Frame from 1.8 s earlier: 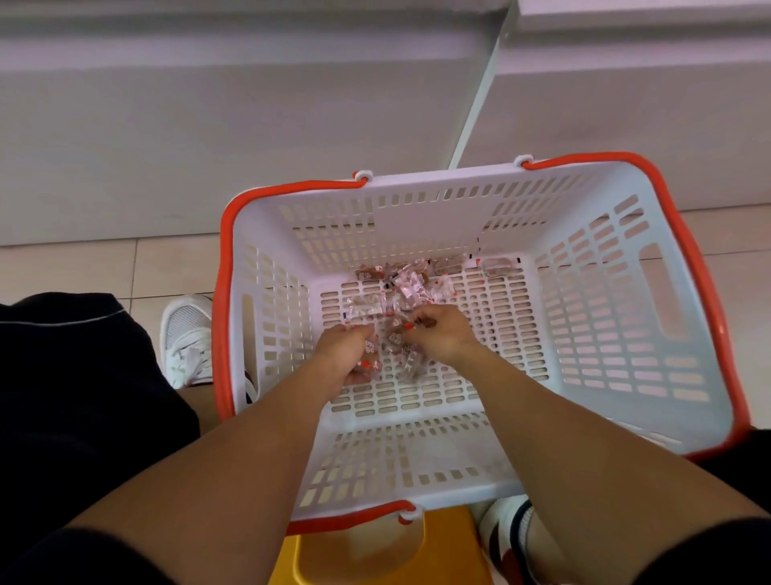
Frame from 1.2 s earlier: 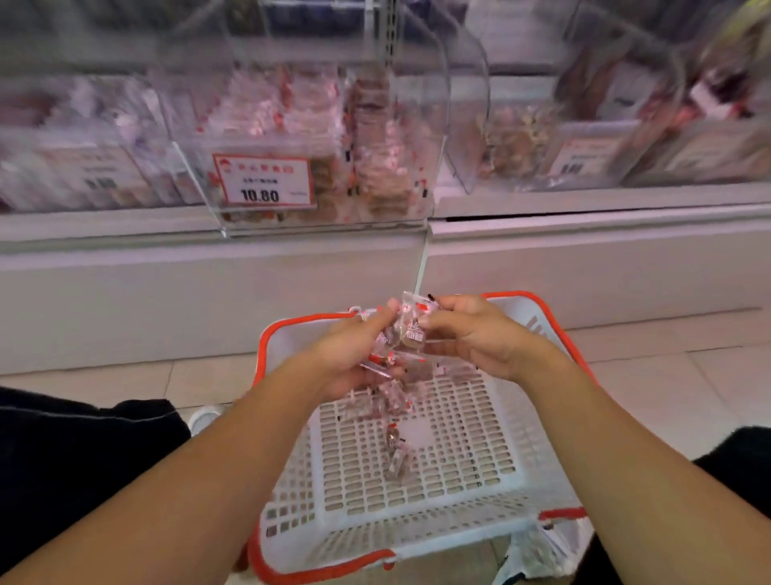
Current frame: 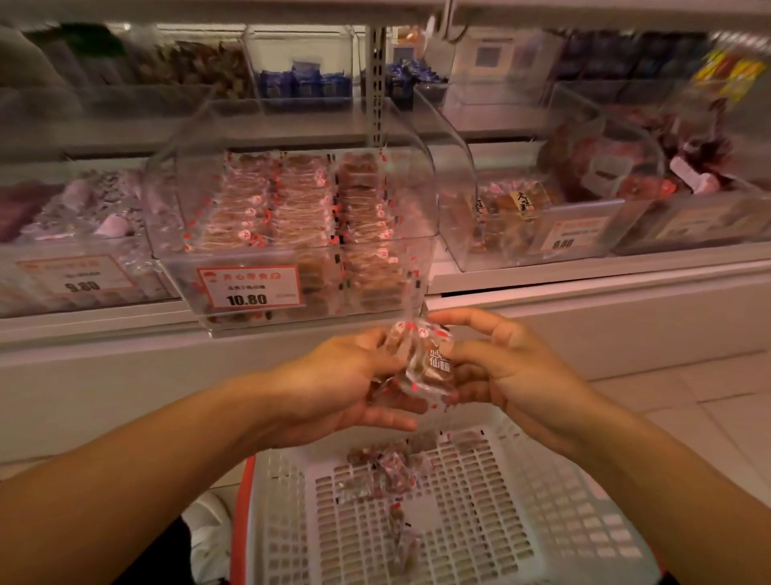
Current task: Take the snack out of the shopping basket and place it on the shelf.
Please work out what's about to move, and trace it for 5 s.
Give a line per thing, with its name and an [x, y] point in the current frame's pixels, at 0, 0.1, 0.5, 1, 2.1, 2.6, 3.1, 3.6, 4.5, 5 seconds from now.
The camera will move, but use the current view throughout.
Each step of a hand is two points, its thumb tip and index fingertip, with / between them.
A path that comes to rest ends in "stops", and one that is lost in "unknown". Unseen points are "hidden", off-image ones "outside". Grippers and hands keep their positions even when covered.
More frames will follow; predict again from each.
bunch of clear-wrapped brown snacks: [418, 364] [419, 362] [427, 358] [421, 371] [396, 228] [348, 173] [358, 181] [363, 184] stops
left hand: [411, 353]/[429, 345] [415, 368]/[425, 346] [426, 370]/[445, 358] [438, 375]/[463, 384] [375, 278]/[386, 189] [293, 211]/[290, 194] [292, 215]/[290, 187] [276, 155]/[272, 175] [363, 512]/[354, 453] [361, 499]/[354, 469]
right hand: [436, 352]/[423, 323] [440, 349]/[426, 321] [453, 348]/[441, 325] [444, 367]/[437, 337] [405, 272]/[410, 236] [361, 193]/[366, 171] [383, 183]/[355, 156] [351, 138]/[343, 131] [382, 480]/[410, 436] [396, 487]/[410, 466]

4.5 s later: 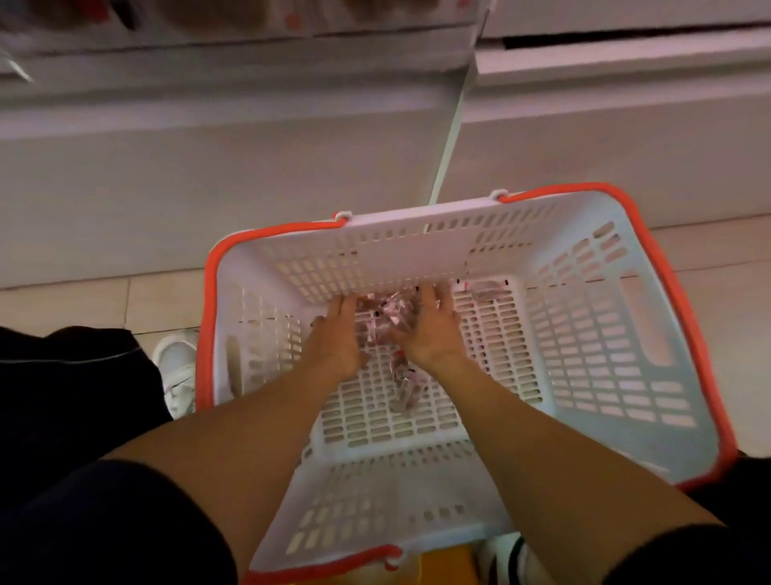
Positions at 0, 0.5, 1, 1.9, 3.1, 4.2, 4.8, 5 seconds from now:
bunch of clear-wrapped brown snacks: [385, 320] [386, 325] [401, 343] [443, 154] outside outside hidden outside
left hand: [363, 358]/[354, 300] [362, 345]/[354, 316] [371, 342]/[365, 351] [384, 154]/[413, 230] [474, 9]/[534, 61] [578, 78]/[562, 98] outside outside
right hand: [386, 329]/[421, 284] [401, 336]/[418, 316] [439, 336]/[448, 330] [597, 120]/outside [601, 22]/outside [501, 158]/outside [588, 66]/outside [570, 80]/[549, 21]

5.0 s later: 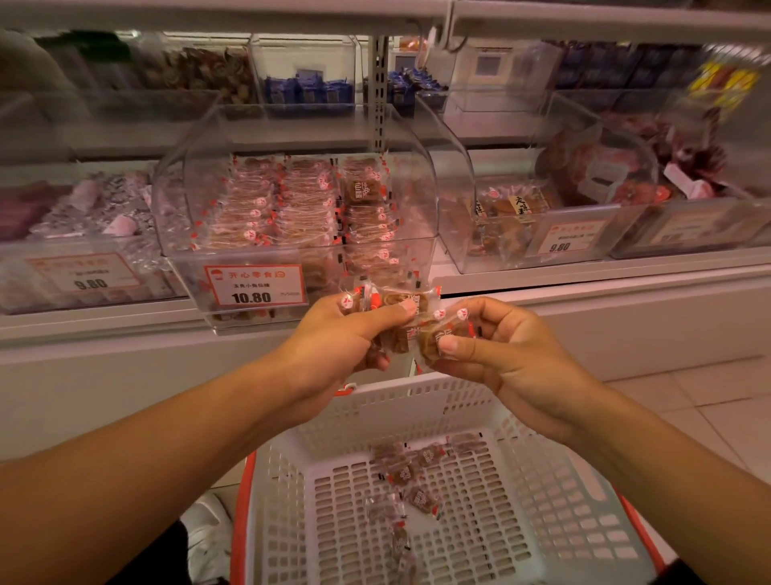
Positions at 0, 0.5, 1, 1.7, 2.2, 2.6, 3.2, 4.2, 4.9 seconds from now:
bunch of clear-wrapped brown snacks: [412, 321] [432, 345] [415, 338] [351, 182] [364, 198] stops
bunch of clear-wrapped brown snacks: [400, 519] [400, 519] [400, 519] [400, 519] [400, 519] [400, 519] [400, 519] [404, 529] [401, 465]
left hand: [415, 306]/[418, 313] [439, 303]/[449, 352] [424, 401]/[451, 336] [292, 209]/[287, 205] [299, 211]/[297, 207] [291, 179]/[286, 185] [354, 499]/[335, 464] [392, 538]/[390, 521] [399, 435]/[407, 439]
right hand: [444, 352]/[439, 324] [451, 363]/[439, 313] [419, 373]/[401, 289] [366, 207]/[370, 185] [385, 198]/[373, 183] [369, 171]/[347, 130] [405, 570]/[432, 472] [407, 558]/[406, 532] [424, 464]/[409, 442]

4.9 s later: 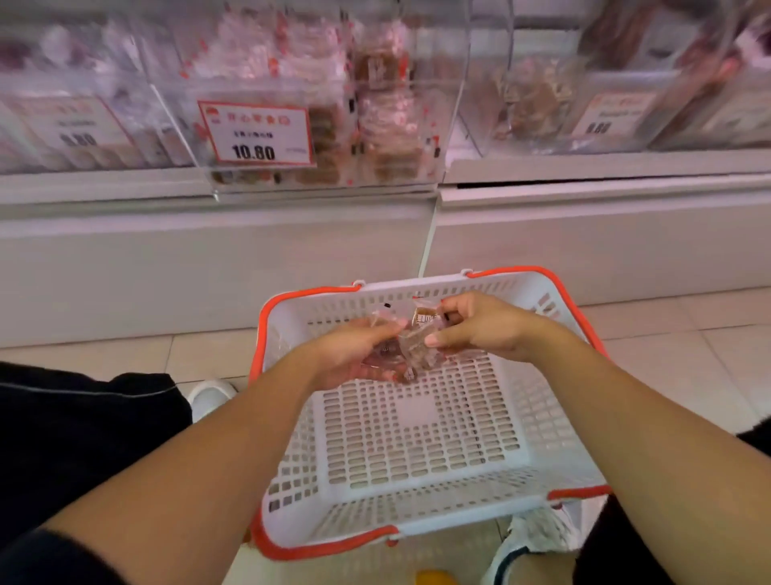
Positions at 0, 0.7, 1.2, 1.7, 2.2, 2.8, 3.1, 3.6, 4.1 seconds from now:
bunch of clear-wrapped brown snacks: [407, 341] [453, 200] [458, 186] [455, 126] [377, 41] [374, 58] [376, 69] [377, 48] [377, 48]
left hand: [406, 320]/[413, 328] [467, 158]/[489, 228] [477, 203]/[479, 237] [489, 147]/[487, 154] [298, 0]/outside [300, 17]/[297, 32] [303, 21]/[297, 36] [348, 1]/[332, 30] [388, 380]/[371, 347]
right hand: [429, 348]/[415, 328] [466, 247]/[461, 163] [464, 226]/[473, 98] [468, 197]/[441, 132] [382, 73]/[395, 34] [386, 63]/[382, 49] [367, 85]/[355, 34] outside [447, 376]/[482, 354]

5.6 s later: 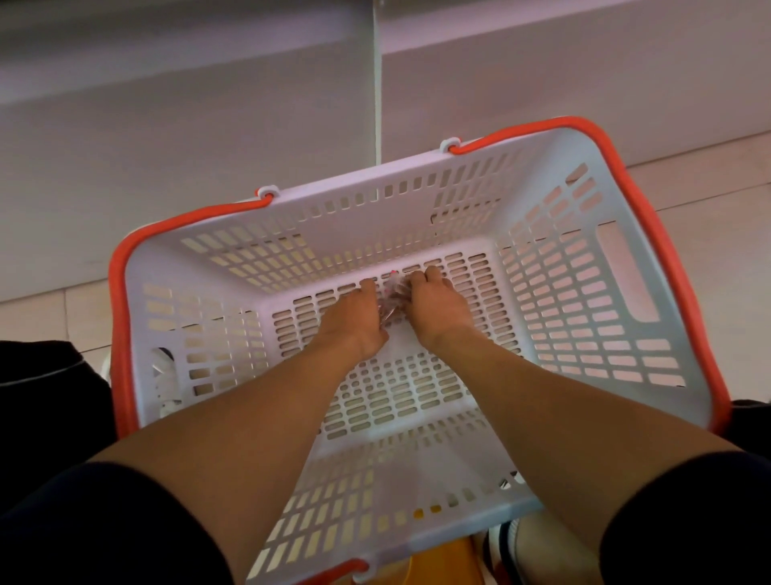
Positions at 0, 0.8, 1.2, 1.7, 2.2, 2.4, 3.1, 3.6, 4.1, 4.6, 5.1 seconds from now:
bunch of clear-wrapped brown snacks: [395, 299] [348, 285] hidden hidden hidden hidden hidden hidden hidden hidden hidden
left hand: [383, 329]/[368, 293] [346, 319]/[347, 298] unknown
right hand: [417, 298]/[417, 275] [374, 303]/[364, 270] unknown

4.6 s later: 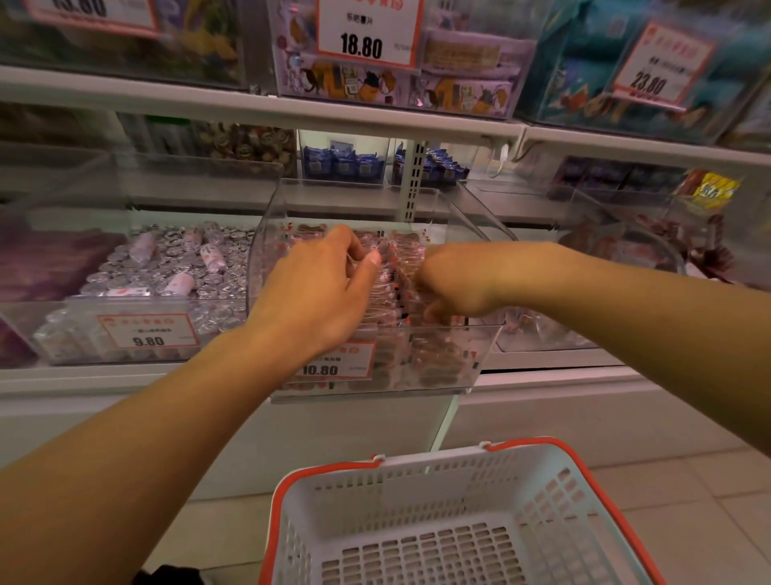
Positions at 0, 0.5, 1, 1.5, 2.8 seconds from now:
clear plastic bin with 10.80 price tag: [376, 296] [376, 296] [376, 296] [378, 291] [368, 270]
left hand: [379, 249]/[368, 256] [375, 272]/[365, 275] [385, 292]/[362, 298] [345, 351]/[345, 325] [360, 356]/[346, 291]
right hand: [423, 317]/[439, 305] [430, 311]/[391, 280] [433, 313]/[433, 278] [451, 331]/[434, 318] [447, 358]/[435, 288]

